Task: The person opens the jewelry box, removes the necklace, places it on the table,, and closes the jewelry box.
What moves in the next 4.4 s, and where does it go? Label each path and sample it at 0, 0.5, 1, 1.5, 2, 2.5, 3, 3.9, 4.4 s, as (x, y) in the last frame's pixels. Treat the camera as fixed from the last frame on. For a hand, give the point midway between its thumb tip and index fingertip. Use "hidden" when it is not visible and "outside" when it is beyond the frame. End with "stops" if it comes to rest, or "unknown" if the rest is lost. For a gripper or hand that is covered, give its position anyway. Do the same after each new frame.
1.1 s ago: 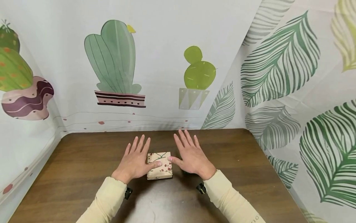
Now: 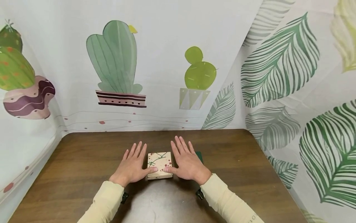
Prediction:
left hand: (151, 156) (150, 160) (150, 164) (149, 168) (150, 169) unknown

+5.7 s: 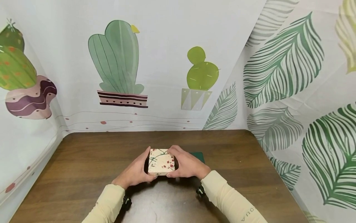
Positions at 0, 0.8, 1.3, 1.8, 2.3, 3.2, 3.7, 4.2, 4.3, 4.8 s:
cream floral jewelry box lid: (161, 161) (161, 159) (160, 158) (161, 156) (161, 155) stops
left hand: (153, 161) (155, 161) (154, 159) (155, 158) (154, 156) (155, 154) stops
right hand: (167, 164) (167, 162) (167, 161) (168, 158) stops

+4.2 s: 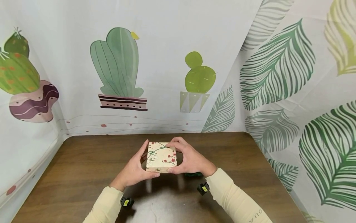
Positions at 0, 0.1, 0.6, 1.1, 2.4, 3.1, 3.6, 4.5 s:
jewelry box base with necklace: hidden hidden (161, 172) (161, 172) (154, 168) (147, 161) stops
left hand: (155, 156) (154, 156) (156, 155) (156, 158) (155, 160) (152, 161) (150, 162) (146, 161)

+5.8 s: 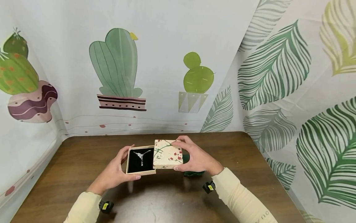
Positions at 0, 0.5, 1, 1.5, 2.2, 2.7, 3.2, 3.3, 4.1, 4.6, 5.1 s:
jewelry box base with necklace: (141, 160) (139, 160) (137, 161) (137, 161) (135, 162) (135, 162) (135, 162) (135, 162) (132, 166) (132, 167) (130, 169)
left hand: (138, 161) (136, 162) (133, 163) (133, 162) (132, 163) (131, 163) (131, 163) (131, 163) (128, 166) (128, 168) (126, 169)

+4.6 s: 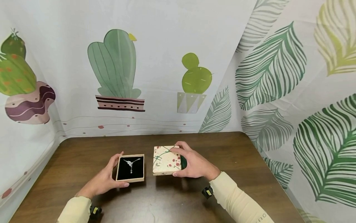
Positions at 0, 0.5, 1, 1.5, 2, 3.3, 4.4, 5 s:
jewelry box base with necklace: (131, 168) (129, 170) (128, 171) (125, 171) (124, 171) stops
left hand: (126, 168) (125, 170) (123, 170) (121, 170) (120, 171) (118, 175) stops

